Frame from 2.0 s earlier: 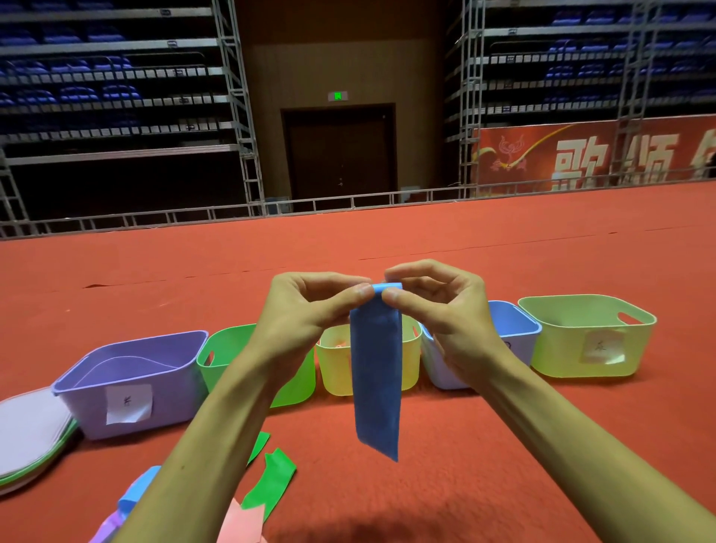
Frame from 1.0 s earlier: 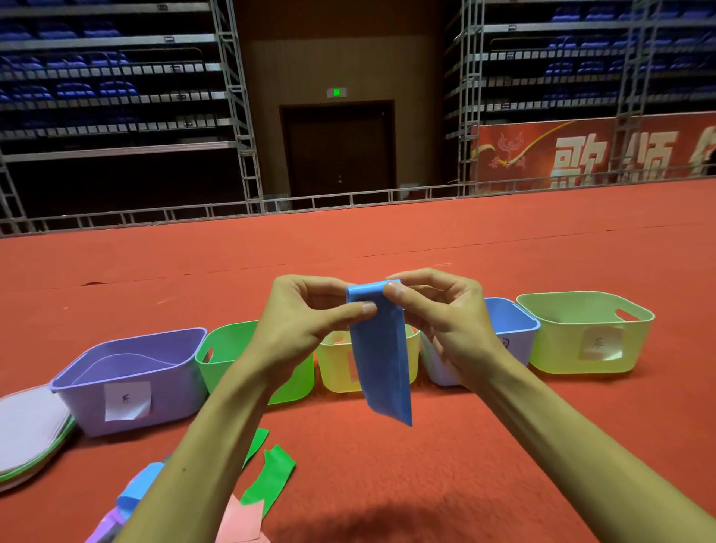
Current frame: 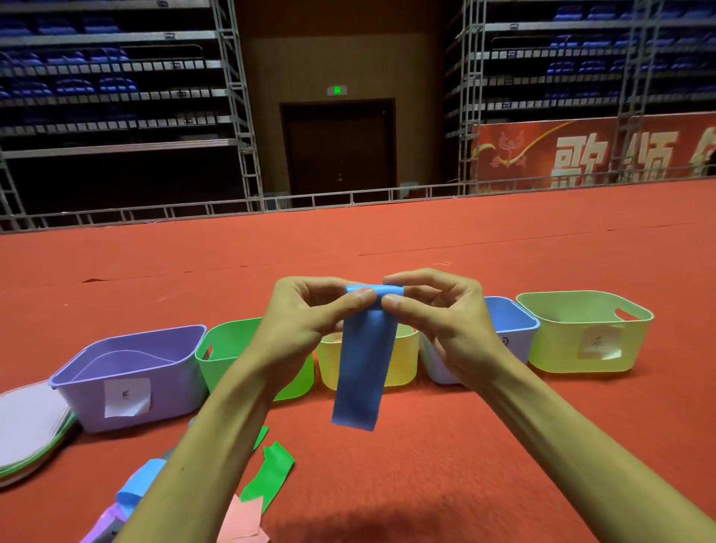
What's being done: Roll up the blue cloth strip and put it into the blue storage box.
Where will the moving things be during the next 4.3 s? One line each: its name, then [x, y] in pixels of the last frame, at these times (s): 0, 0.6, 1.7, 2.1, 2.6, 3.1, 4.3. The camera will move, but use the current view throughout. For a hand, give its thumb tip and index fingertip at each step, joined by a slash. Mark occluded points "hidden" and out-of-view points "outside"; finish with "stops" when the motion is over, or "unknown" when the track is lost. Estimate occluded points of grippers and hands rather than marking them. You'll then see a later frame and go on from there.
blue cloth strip: [366, 353] [372, 350] [385, 333] [383, 334] [385, 332] [386, 335] [386, 326]
left hand: [370, 292]/[378, 292] [372, 292]/[380, 301] [376, 307]/[375, 292] [376, 306]/[384, 296] [380, 310]/[387, 303] [384, 298]/[392, 318] [390, 321]/[389, 318]
right hand: [384, 303]/[386, 280] [394, 299]/[387, 284] [395, 292]/[389, 294] [396, 301]/[390, 296] [398, 312]/[393, 295] [403, 317]/[394, 303] [405, 325]/[389, 315]

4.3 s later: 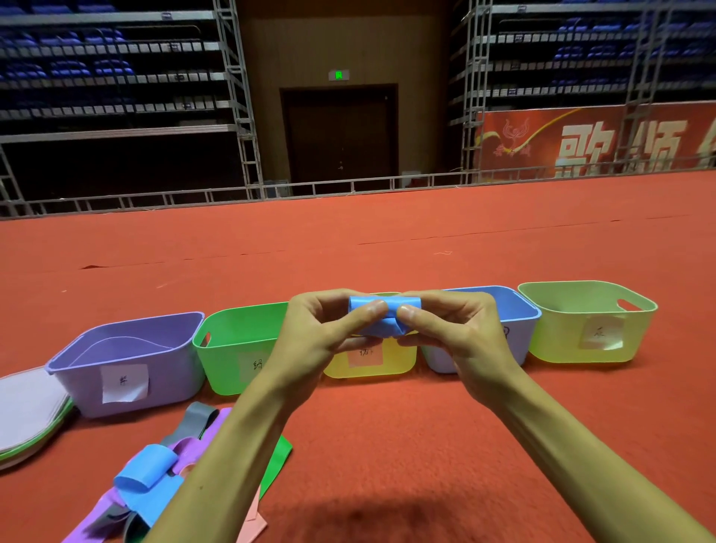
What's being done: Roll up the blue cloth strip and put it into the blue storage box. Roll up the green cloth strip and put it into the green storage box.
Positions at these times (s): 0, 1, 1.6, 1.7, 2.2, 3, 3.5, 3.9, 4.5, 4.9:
blue cloth strip: [385, 313] [399, 358] [419, 355] [436, 310] hidden hidden hidden hidden hidden hidden
green cloth strip: [277, 459] [277, 459] [277, 459] [277, 459] [277, 459] [277, 459] [265, 468] [257, 456] [395, 389] [392, 367]
left hand: [389, 308]/[388, 306] [402, 368]/[385, 343] [428, 384]/[390, 338] [427, 385]/[394, 358] [422, 414]/[402, 419] [415, 413]/[401, 426] [283, 523]/[270, 516] [250, 480]/[214, 483] [361, 448]/[351, 456] [305, 404]/[304, 387]
right hand: [405, 313]/[389, 302] [402, 369]/[407, 349] [422, 372]/[420, 353] [437, 326]/[440, 318] [439, 325]/[442, 319] [436, 302]/[445, 302] [275, 442]/[301, 450] [281, 414]/[290, 408] [439, 345]/[438, 321] [516, 351]/[513, 335]

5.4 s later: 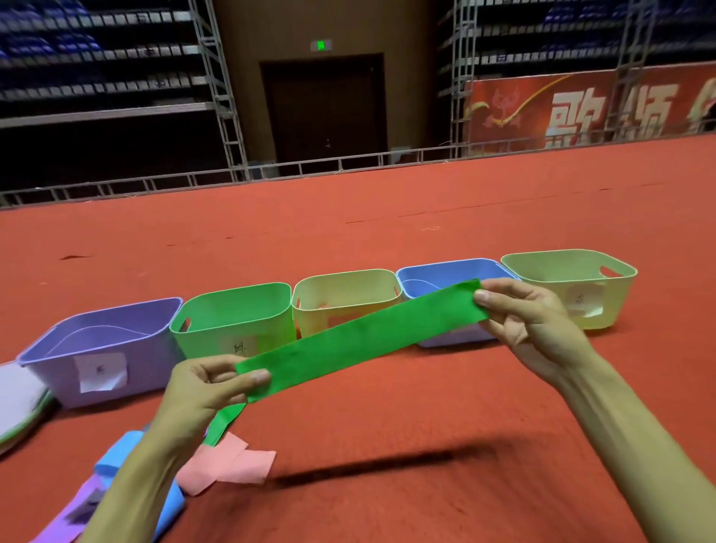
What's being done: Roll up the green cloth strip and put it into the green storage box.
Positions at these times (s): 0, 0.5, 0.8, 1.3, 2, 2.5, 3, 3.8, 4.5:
green cloth strip: [364, 339] [384, 383] [380, 386] [354, 361] [355, 366] [349, 360] [343, 360] [341, 353] [328, 353]
left hand: [267, 389]/[261, 372] [351, 332]/[356, 317] [363, 287]/[368, 309] [343, 269]/[349, 287] [343, 267]/[345, 279] [332, 258]/[339, 277] [333, 257]/[339, 275] [340, 267]/[331, 256] [319, 256]/[321, 242]
right hand: [481, 304]/[480, 293] [360, 315]/[362, 297] [368, 298]/[370, 287] [363, 266]/[365, 286] [359, 255]/[357, 274] [353, 258]/[353, 272] [351, 257]/[353, 276] [350, 262]/[351, 269] [345, 241]/[345, 243]

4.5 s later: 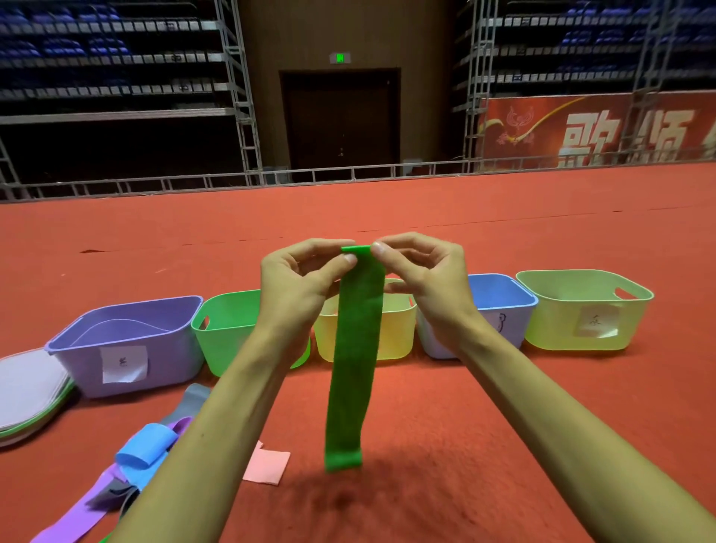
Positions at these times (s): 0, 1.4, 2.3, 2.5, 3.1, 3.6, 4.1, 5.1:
green cloth strip: [355, 356] [363, 352] [370, 355] [366, 358] [376, 362] [376, 357] [369, 362] [362, 371]
left hand: [351, 262]/[354, 250] [358, 252]/[362, 268] [359, 273]/[360, 260] [359, 275]/[360, 259] [360, 266]/[365, 267] [362, 284]/[364, 267] [363, 276]/[365, 274] [366, 282]/[365, 270]
right hand: [377, 250]/[376, 251] [375, 260]/[372, 262] [374, 262]/[371, 266] [374, 267]/[372, 265] [386, 257]/[380, 275] [384, 275]/[378, 270] stops

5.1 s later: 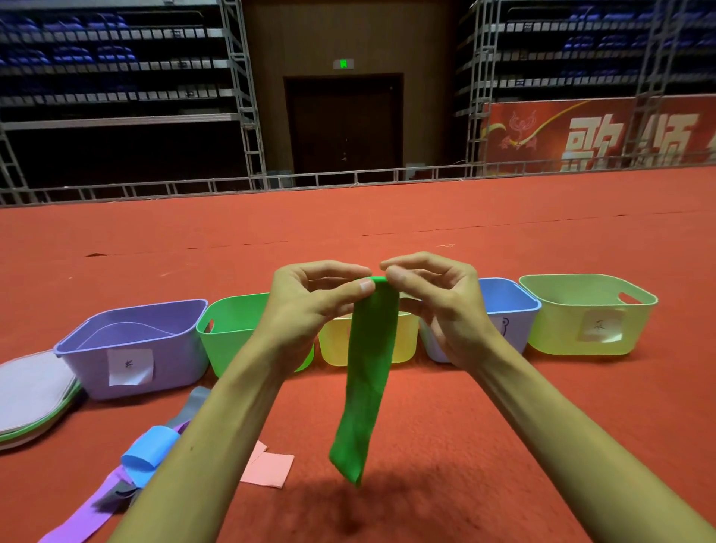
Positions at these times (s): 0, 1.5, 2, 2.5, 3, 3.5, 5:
green cloth strip: [367, 375] [381, 381] [379, 358] [384, 339] [391, 355] [374, 365] [376, 342]
left hand: [371, 287]/[370, 276] [375, 295]/[373, 282] [382, 288]/[382, 287] [374, 287]/[380, 294] [378, 306]/[377, 286] [377, 304]/[379, 291] [369, 310]/[371, 306]
right hand: [387, 276]/[385, 271] [389, 285]/[385, 280] [396, 291]/[391, 279] [390, 291]/[386, 285] [395, 290]/[390, 289] [393, 289]/[388, 292] [392, 312]/[387, 300]

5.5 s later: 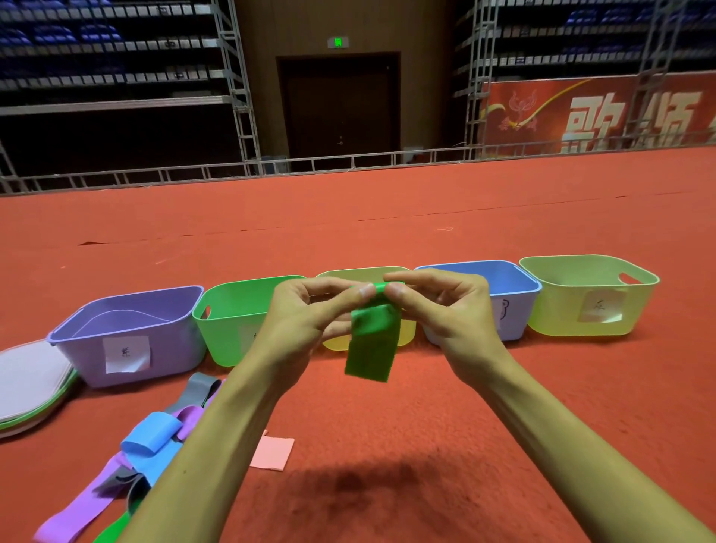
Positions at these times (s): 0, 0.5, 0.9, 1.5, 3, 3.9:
green cloth strip: [374, 330] [374, 329] [379, 334] [378, 323] [378, 310] [364, 330]
left hand: [368, 293]/[371, 292] [365, 305]/[364, 291] [367, 287]/[375, 298] [372, 305]/[369, 292] [378, 314]/[370, 295] [361, 341]/[354, 323]
right hand: [394, 291]/[388, 281] [394, 290]/[386, 286] [394, 300]/[389, 284] [393, 295]/[387, 290] [392, 303]/[386, 293] [372, 339]/[372, 322]

